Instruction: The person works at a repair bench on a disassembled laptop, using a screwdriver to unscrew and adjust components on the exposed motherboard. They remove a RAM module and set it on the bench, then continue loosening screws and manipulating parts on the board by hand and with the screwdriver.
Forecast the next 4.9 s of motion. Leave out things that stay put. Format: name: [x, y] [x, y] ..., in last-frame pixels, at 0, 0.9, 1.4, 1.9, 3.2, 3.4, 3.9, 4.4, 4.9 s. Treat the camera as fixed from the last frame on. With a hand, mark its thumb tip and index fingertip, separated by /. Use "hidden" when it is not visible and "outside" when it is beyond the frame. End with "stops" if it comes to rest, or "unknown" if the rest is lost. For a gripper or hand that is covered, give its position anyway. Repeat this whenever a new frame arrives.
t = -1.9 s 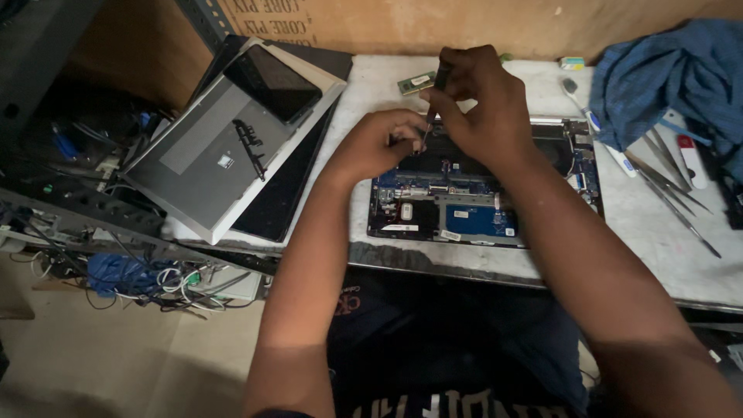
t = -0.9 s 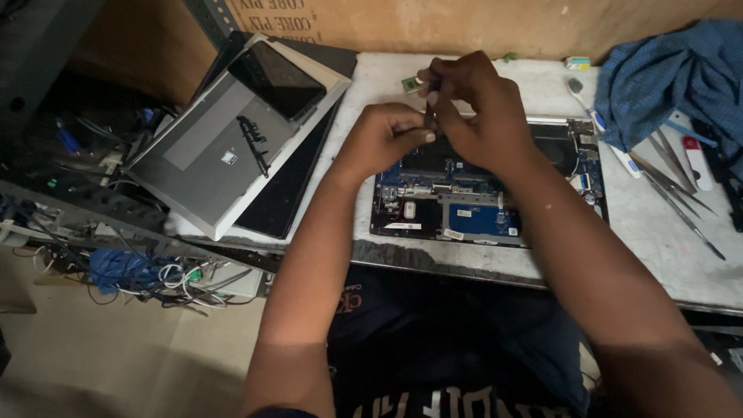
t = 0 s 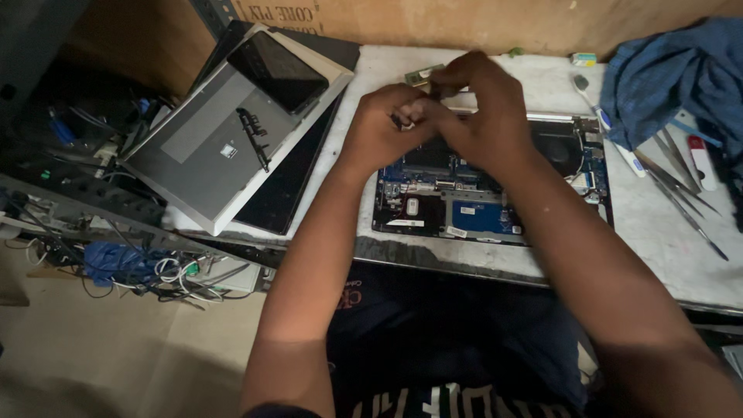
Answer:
dark-handled precision screwdriver: [434, 95] [435, 89] [433, 93] [438, 93] [433, 91] [428, 93] [430, 95] [529, 55] [603, 72]
left hand: [435, 126]/[428, 109] [437, 128]/[422, 116] [438, 126]/[421, 118] [435, 130]/[422, 120] [433, 129]/[433, 114] [433, 128]/[418, 121] [433, 131]/[432, 122] [365, 98]/[368, 78] [320, 163]/[320, 161]
right hand: [422, 104]/[439, 75] [430, 97]/[443, 66] [427, 96]/[445, 63] [421, 100]/[446, 72] [420, 100]/[441, 70] [428, 98]/[440, 69] [423, 101]/[440, 72] [542, 55]/[595, 13] [644, 45]/[635, 49]

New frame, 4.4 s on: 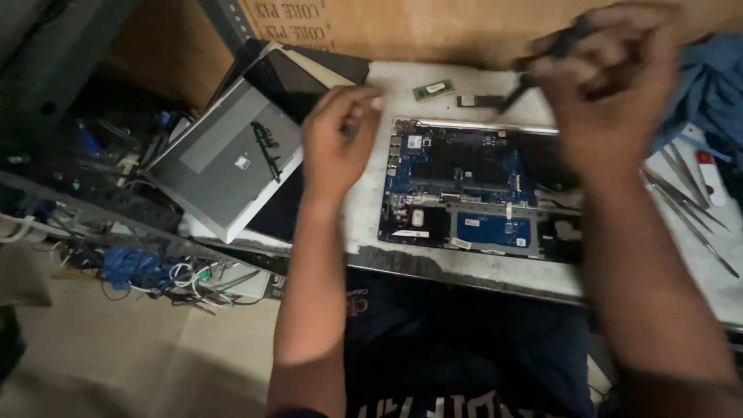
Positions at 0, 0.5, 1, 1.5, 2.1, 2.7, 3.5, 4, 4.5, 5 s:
dark-handled precision screwdriver: [532, 75] [610, 88] [603, 94] [639, 86] [641, 83] hidden hidden [563, 100] [553, 108] [548, 110]
left hand: [374, 114]/[377, 96] [330, 176]/[330, 174] [341, 181]/[341, 177] [347, 181]/[345, 178] [352, 181]/[350, 177] [349, 192]/[348, 185] [454, 154]/[452, 144] [459, 145]/[457, 146] [462, 146]/[463, 149] [466, 146]/[463, 149]
right hand: [545, 75]/[595, 38] [651, 62]/[642, 66] [635, 65]/[626, 69] [685, 66]/[702, 63] [680, 74]/[735, 42] [658, 62]/[646, 55] unknown

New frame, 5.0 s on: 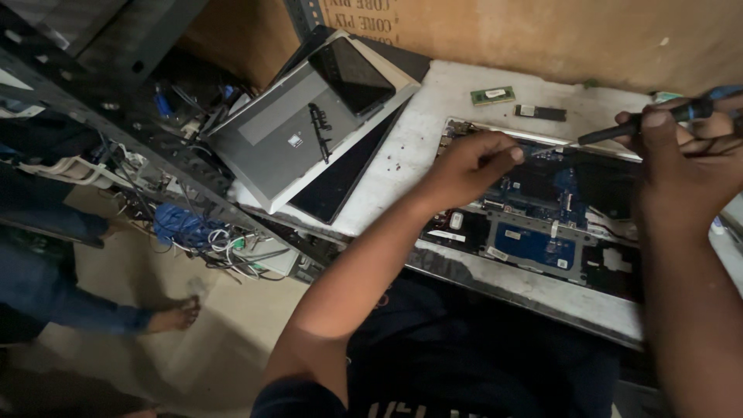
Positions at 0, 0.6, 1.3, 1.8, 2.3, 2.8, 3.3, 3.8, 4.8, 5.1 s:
dark-handled precision screwdriver: [618, 130] [610, 139] [612, 140] [606, 144] [600, 146] [649, 130] [631, 134] [628, 135] [621, 137] [630, 133]
left hand: [520, 156]/[516, 159] [521, 160]/[515, 160] [517, 178]/[520, 170] [519, 178]/[517, 174] [520, 180]/[518, 176] [579, 187]/[577, 182] [570, 178]/[573, 177] [569, 180]/[573, 177] [569, 181]/[570, 179] [572, 175]/[570, 170]
right hand: [653, 117]/[664, 118] [638, 146]/[713, 127] [636, 135]/[718, 117] [631, 136]/[711, 121] [625, 134]/[709, 117] [649, 129]/[726, 92] [631, 128]/[690, 91] [624, 128]/[679, 92] [618, 130]/[674, 92] [636, 126]/[700, 95]

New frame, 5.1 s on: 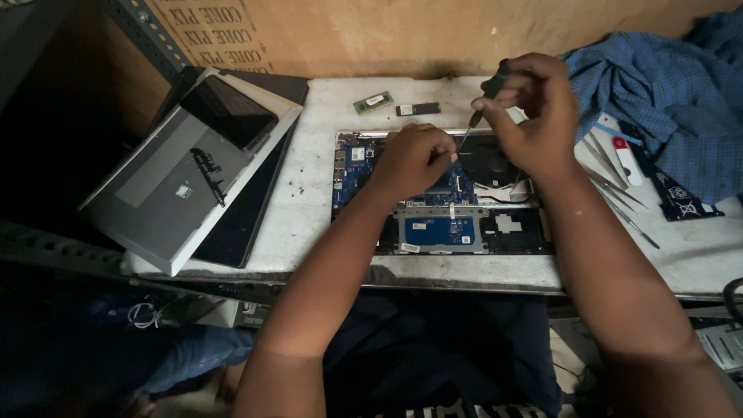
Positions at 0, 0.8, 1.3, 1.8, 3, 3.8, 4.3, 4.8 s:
left hand: [451, 157]/[448, 153] [457, 156]/[454, 150] [454, 160]/[456, 156] [449, 164]/[456, 157] [448, 153]/[454, 135] [464, 150]/[459, 130] [461, 144]/[458, 131] [446, 138]/[454, 121]
right hand: [483, 104]/[517, 70] [483, 103]/[531, 70] [466, 112]/[498, 73] [464, 115]/[492, 79] [474, 113]/[490, 82] [470, 113]/[485, 93] [466, 115]/[483, 95] [467, 115]/[495, 93]

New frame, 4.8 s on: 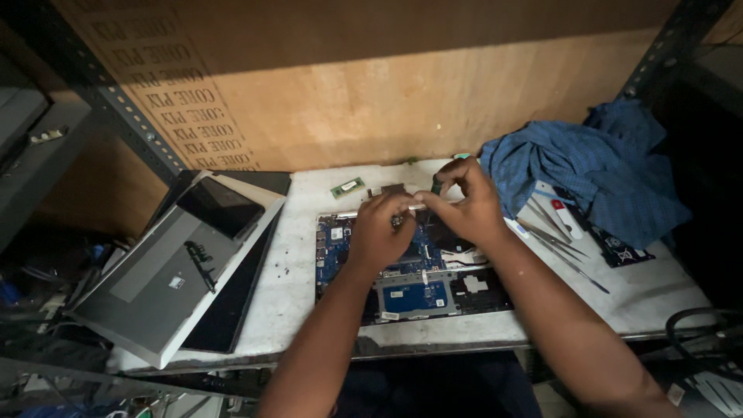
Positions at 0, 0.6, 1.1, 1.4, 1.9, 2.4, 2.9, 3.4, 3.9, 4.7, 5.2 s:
dark-handled precision screwdriver: [433, 194] [426, 198] [435, 197] [426, 202] [426, 199] [434, 192] [459, 182] [456, 187] [458, 188] [442, 203] [440, 204]
left hand: [410, 215]/[414, 201] [410, 215]/[412, 202] [415, 218]/[415, 208] [414, 219]/[414, 209] [413, 219]/[414, 209] [351, 229]/[354, 222] [260, 277]/[263, 275] [264, 269]/[269, 262] [266, 264]/[265, 264] [381, 241]/[387, 244] [383, 242]/[387, 245]
right hand: [424, 196]/[443, 177] [428, 194]/[434, 173] [428, 188]/[441, 170] [430, 192]/[426, 164] [426, 197]/[425, 170] [433, 198]/[440, 172] [466, 181]/[481, 155] [461, 183]/[475, 158] [460, 183]/[476, 157] [458, 192]/[488, 173] [452, 190]/[482, 173]

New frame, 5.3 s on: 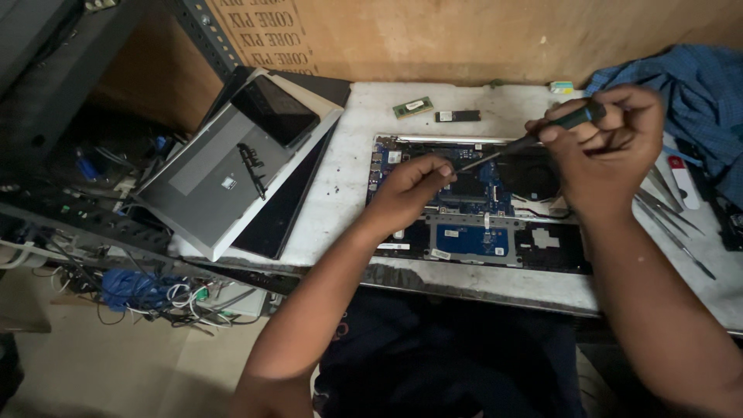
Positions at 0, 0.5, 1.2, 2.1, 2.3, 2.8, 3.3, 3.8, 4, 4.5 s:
dark-handled precision screwdriver: [529, 139] [561, 135] [605, 132] [600, 131] [600, 132] [597, 140] [596, 147] [596, 148] [598, 146] [616, 118]
left hand: [448, 174]/[452, 178] [486, 176]/[484, 179] [563, 190]/[564, 186] [564, 191]/[563, 189] [561, 191]/[561, 190] [560, 191]/[559, 188] [558, 181]/[567, 173] [562, 195]/[561, 189] [566, 193]/[559, 188] [564, 172]/[566, 166]
right hand: [548, 124]/[599, 105] [579, 117]/[629, 92] [604, 112]/[649, 78] [587, 122]/[624, 88] [585, 124]/[625, 89] [582, 134]/[617, 95] [593, 138]/[622, 110] [602, 136]/[612, 104] [610, 133]/[615, 103] [630, 102]/[666, 62]

